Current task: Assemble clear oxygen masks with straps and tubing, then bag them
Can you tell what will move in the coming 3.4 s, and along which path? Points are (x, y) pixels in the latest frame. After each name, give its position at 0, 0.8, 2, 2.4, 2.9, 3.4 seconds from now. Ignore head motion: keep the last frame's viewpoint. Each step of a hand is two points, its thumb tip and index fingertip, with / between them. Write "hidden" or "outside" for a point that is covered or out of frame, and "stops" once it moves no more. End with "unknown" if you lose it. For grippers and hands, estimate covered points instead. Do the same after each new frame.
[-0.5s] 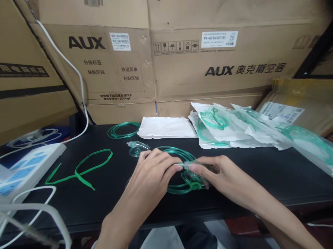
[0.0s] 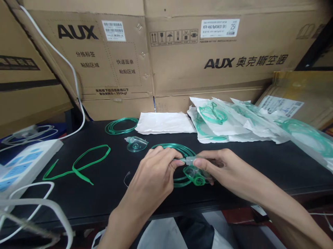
left hand: (176, 161)/(181, 164) (178, 166)/(183, 170) (171, 163)/(183, 164) (178, 161)/(180, 163) (175, 164)/(184, 169) (177, 165)/(180, 178)
right hand: (191, 159)/(201, 177) (193, 167)/(187, 165) (187, 163)/(187, 168) (189, 161)/(192, 168) (195, 159)/(202, 177) (191, 165)/(191, 168)

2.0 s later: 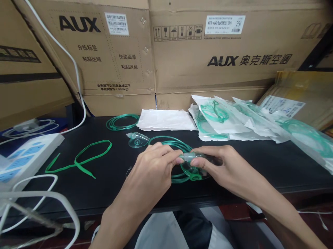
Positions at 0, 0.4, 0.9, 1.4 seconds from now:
clear oxygen mask with green strap bundled inside: (196, 165) (199, 162) (202, 166) (203, 165)
left hand: (174, 158)/(185, 160) (180, 156)/(182, 159) (178, 160)/(186, 164) (179, 161)/(182, 173)
right hand: (189, 159)/(189, 164) (191, 157)/(193, 164) (197, 154)/(204, 172) (193, 160)/(193, 164)

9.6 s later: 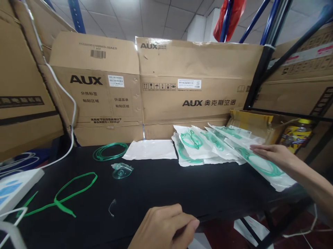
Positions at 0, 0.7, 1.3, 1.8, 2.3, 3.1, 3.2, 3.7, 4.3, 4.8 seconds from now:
clear oxygen mask: (122, 170) (116, 170) (149, 182) (149, 191) (157, 193) (157, 192) (158, 191) (159, 186) (160, 181) (162, 179)
metal nose clip: (111, 207) (111, 207) (133, 196) (131, 190) (149, 196) (149, 190) (149, 187) (151, 181) (154, 169) (159, 172)
left hand: (189, 221)/(194, 232) (112, 200)/(119, 199) (129, 194)/(130, 199) (128, 187)/(129, 191) (146, 192)/(146, 200) (151, 194)/(151, 187) (151, 192)/(152, 183) (149, 187)/(154, 178) (153, 173)/(154, 183) (156, 173)/(158, 181)

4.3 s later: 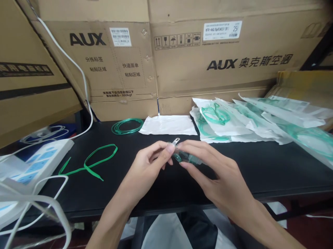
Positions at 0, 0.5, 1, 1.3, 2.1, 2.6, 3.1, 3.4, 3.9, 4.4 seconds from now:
clear oxygen mask: (185, 156) (187, 154) (188, 158) (189, 157) (189, 158) (190, 159) (193, 160) (193, 160) (194, 160) (192, 154)
metal nose clip: (175, 142) (182, 146) (184, 148) (185, 150) (187, 152) (187, 153) (190, 154) (190, 155) (191, 154) (190, 151)
left hand: (175, 146)/(175, 157) (178, 147)/(180, 156) (181, 149)/(184, 148) (182, 151)/(186, 146) (182, 153)/(184, 148) (183, 154)/(186, 152) (185, 157)/(186, 158) (186, 156)/(186, 158) (185, 157)/(186, 156) (189, 159)/(186, 158)
right hand: (188, 164)/(177, 152) (191, 148)/(186, 138) (189, 154)/(186, 150) (190, 157)/(186, 145) (189, 157)/(188, 152) (190, 161)/(186, 154) (193, 162)/(189, 158) (193, 161)/(190, 160) (193, 161)/(191, 159) (194, 157)/(193, 152)

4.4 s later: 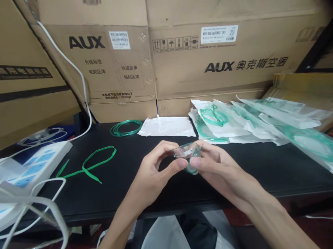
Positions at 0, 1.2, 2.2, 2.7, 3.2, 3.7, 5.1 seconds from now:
clear oxygen mask: (189, 156) (184, 166) (186, 168) (186, 170) (186, 174) (182, 172) (191, 158)
metal nose clip: (187, 153) (183, 164) (184, 165) (185, 167) (186, 169) (180, 164) (182, 154)
green elastic strap: (87, 166) (87, 166) (87, 166) (87, 166) (87, 166) (87, 166) (146, 156)
left hand: (186, 161)/(184, 160) (184, 166)/(181, 169) (182, 166)/(182, 171) (184, 166)/(182, 174) (185, 170)/(181, 176) (181, 161)/(179, 168) (143, 153)/(149, 152)
right hand: (191, 159)/(190, 154) (185, 165)/(185, 168) (188, 161)/(185, 172) (190, 159)/(187, 171) (190, 159)/(187, 171) (186, 153)/(184, 165) (187, 160)/(184, 148)

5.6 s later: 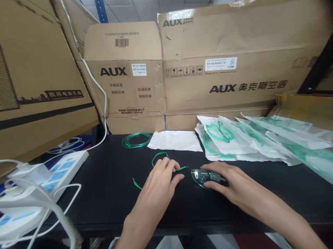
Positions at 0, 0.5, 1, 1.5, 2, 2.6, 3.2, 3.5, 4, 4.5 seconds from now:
clear oxygen mask: (205, 178) (205, 177) (201, 168) (199, 170) (197, 171) (197, 171) (194, 170) (193, 170) (193, 176) (193, 178)
metal nose clip: (196, 174) (196, 173) (194, 162) (192, 164) (192, 164) (193, 163) (191, 161) (191, 161) hidden hidden
green elastic strap: (159, 163) (158, 164) (157, 164) (155, 165) (157, 163) (157, 163) (161, 162) (161, 162) (164, 163) (172, 171)
left hand: (180, 175)/(182, 172) (179, 180)/(182, 180) (182, 177)/(186, 183) (178, 176)/(182, 183) (180, 172)/(184, 179) (179, 171)/(185, 179) (189, 172)/(192, 175) (190, 171)/(193, 173) (187, 173)/(191, 180) (185, 172)/(188, 180)
right hand: (206, 182)/(201, 168) (206, 180)/(201, 167) (200, 170)/(196, 162) (197, 173)/(195, 165) (195, 175)/(196, 169) (195, 174)/(196, 168) (193, 176)/(193, 161) (194, 174)/(192, 174) (198, 173)/(195, 181) (209, 162)/(209, 168)

